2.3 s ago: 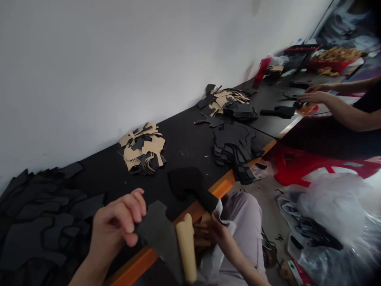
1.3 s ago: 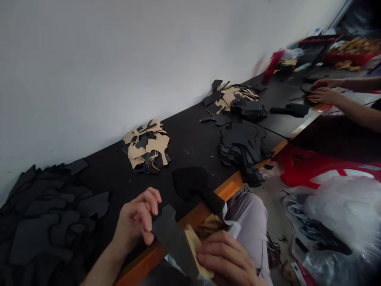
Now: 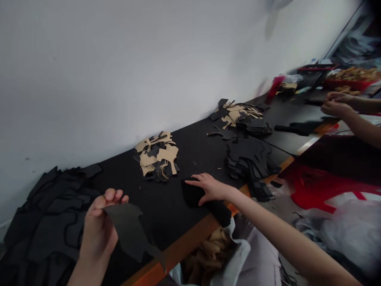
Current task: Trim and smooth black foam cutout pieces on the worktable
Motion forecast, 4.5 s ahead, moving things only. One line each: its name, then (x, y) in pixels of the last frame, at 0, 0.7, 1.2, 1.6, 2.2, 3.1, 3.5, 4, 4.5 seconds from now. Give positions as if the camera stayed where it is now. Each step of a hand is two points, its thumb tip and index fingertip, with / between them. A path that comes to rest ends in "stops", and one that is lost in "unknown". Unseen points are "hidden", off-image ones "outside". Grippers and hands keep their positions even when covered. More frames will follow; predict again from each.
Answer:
dark gray foam cutout with long tail: (132, 230) (195, 180) (181, 204) (177, 202) (179, 196) (172, 185) (176, 191) (180, 191) (172, 196)
left hand: (100, 208)/(104, 212) (173, 170)/(171, 172) (163, 177)/(164, 181) (160, 176)/(160, 179) (159, 176)/(159, 179) (153, 167)/(153, 169) (155, 171)/(156, 174) (158, 173)/(157, 174) (161, 170)/(160, 173)
right hand: (200, 208)/(186, 182) (228, 227)/(220, 223) unknown

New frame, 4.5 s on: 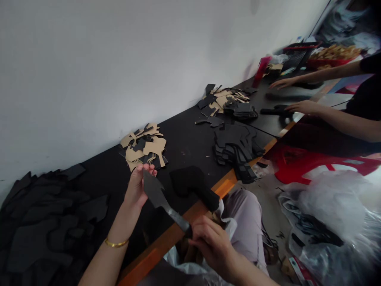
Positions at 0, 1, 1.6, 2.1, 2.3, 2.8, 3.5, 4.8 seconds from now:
dark gray foam cutout with long tail: (155, 191) (180, 176) (187, 178) (187, 177) (186, 177) (187, 177) stops
left hand: (142, 166)/(142, 169) (159, 168)/(161, 168) (173, 175)/(170, 171) (173, 175)/(171, 172) (172, 174)/(171, 172) (174, 175)/(172, 172) (176, 175)/(173, 173) (178, 176)/(175, 175)

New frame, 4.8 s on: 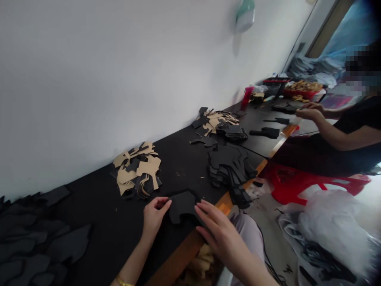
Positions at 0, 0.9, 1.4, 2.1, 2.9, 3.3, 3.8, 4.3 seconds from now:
dark gray foam cutout with long tail: (183, 204) (181, 208) (181, 208) (181, 208) (181, 208) (188, 202) (213, 177) (225, 160)
black shaped fabric piece: (185, 203) (185, 203) (185, 203) (185, 203) (185, 203) (189, 203) (214, 178) (225, 161)
dark gray foam cutout with tan backing: (149, 166) (149, 166) (149, 166) (147, 166) (129, 224) stops
left hand: (171, 201)/(168, 200) (169, 200)/(166, 199) (165, 195)/(160, 189) (154, 171)/(153, 175) (120, 203)/(114, 198) (171, 186)/(170, 186) (159, 182)/(158, 188) (157, 182)/(154, 185)
right hand: (200, 225)/(192, 209) (172, 218)/(169, 198) (172, 219)/(167, 201) (196, 215)/(190, 207) (195, 213)/(192, 207) (204, 214)/(199, 209) (226, 192)/(223, 179) (266, 187)/(305, 163)

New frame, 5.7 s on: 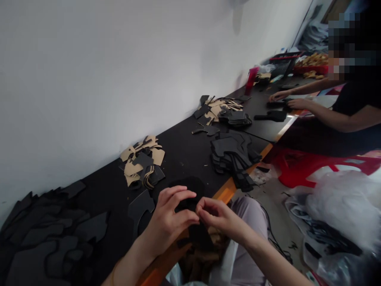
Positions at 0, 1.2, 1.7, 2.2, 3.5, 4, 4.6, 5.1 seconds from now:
dark gray foam cutout with long tail: (195, 222) (165, 192) (187, 189) (187, 190) (189, 189) (187, 189) (184, 193) (184, 193)
tan backing paper: (198, 212) (209, 235) hidden hidden hidden hidden hidden hidden
left hand: (194, 216)/(198, 216) (148, 190)/(140, 188) (177, 185)/(172, 181) (179, 188)/(174, 183) (180, 188)/(176, 183) (180, 189)/(176, 184) (177, 180)/(177, 181) (174, 182)/(172, 188)
right hand: (196, 209)/(200, 214) (214, 237)/(207, 232) (221, 219)/(212, 213) (217, 216)/(210, 211) (217, 215)/(208, 213) (201, 206)/(192, 194) (187, 207)/(183, 187) (188, 208)/(179, 191)

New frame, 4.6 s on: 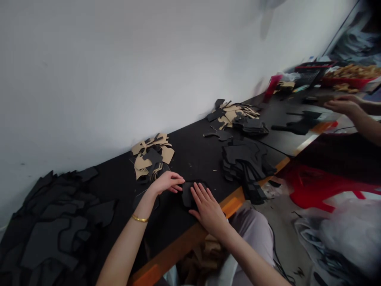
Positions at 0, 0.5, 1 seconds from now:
left hand: (186, 180)/(184, 182) (182, 182)/(179, 187) (191, 193)/(193, 180)
right hand: (192, 209)/(190, 188) (192, 210)/(186, 191) (192, 210)/(186, 195)

